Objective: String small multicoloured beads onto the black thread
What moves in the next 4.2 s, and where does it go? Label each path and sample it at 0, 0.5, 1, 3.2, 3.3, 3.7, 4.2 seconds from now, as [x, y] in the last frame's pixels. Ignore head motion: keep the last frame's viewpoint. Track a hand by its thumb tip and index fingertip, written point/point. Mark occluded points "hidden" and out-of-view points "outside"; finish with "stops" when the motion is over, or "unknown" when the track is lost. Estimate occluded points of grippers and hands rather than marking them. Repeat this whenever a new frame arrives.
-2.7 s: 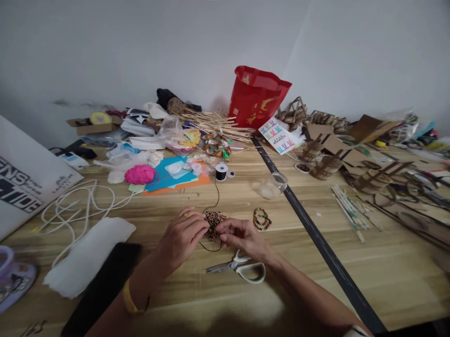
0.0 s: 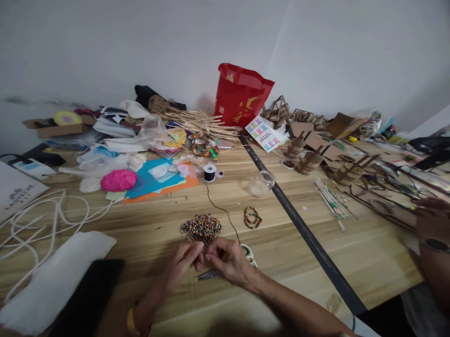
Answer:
black thread: [233, 227] [230, 224] [232, 242] [239, 225] [239, 225] [230, 216] [231, 215]
left hand: [204, 242]/[203, 264] [202, 250]/[194, 264] [184, 251]/[182, 258] [201, 259]/[201, 269] unknown
right hand: [207, 256]/[210, 261] [216, 243]/[215, 242] [239, 261]/[233, 259] [211, 252]/[211, 257] [216, 244]/[215, 248] [230, 224]/[230, 224] [226, 227]/[227, 230]

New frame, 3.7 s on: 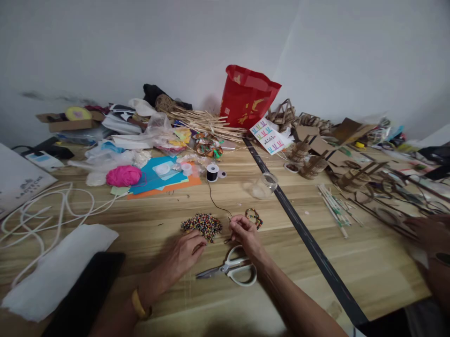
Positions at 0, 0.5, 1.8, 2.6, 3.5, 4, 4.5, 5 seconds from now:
black thread: [231, 216] [231, 216] [232, 216] [238, 220] [244, 222] stops
small bead: hidden hidden hidden [212, 236] [208, 245] stops
left hand: [203, 245]/[208, 249] [212, 242]/[213, 247] [208, 237]/[210, 242] [211, 236]/[213, 240] [208, 246]/[204, 245] stops
right hand: [230, 224]/[231, 224] [226, 227]/[227, 230] [223, 228]/[224, 227] [221, 231]/[222, 231] [214, 247]/[213, 250] stops

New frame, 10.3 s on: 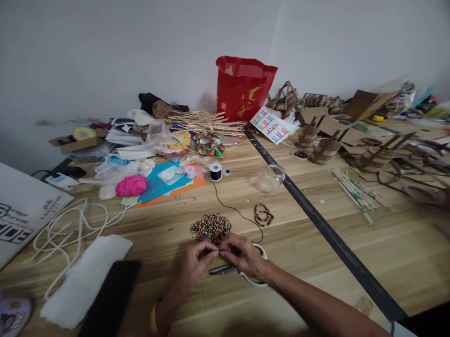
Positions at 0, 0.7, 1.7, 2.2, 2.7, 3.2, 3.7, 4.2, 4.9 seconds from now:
right hand: [221, 253]/[222, 255] [222, 251]/[223, 254] [224, 241]/[226, 244] [225, 239]/[228, 243] [224, 247]/[225, 251] [224, 251]/[225, 255] stops

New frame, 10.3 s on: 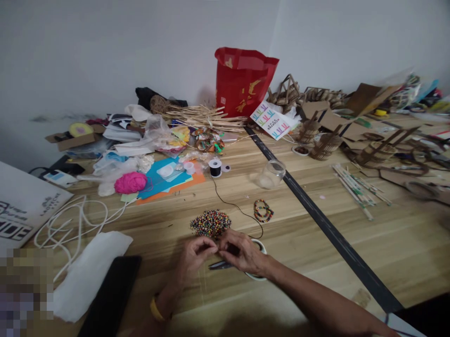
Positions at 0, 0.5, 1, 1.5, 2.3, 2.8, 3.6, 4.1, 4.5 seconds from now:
left hand: [216, 248]/[215, 251] [218, 251]/[217, 254] [215, 249]/[216, 252] [211, 243]/[211, 247] [211, 243]/[216, 246] [211, 242]/[216, 245] [215, 239]/[218, 242] [211, 243]/[211, 244] [210, 243]/[209, 242]
right hand: [221, 253]/[223, 253] [220, 258]/[224, 255] [221, 251]/[222, 255] [225, 241]/[224, 245] [228, 230]/[230, 235] [233, 235]/[236, 241] [225, 239]/[229, 244] [223, 240]/[226, 245] [218, 239]/[218, 243]

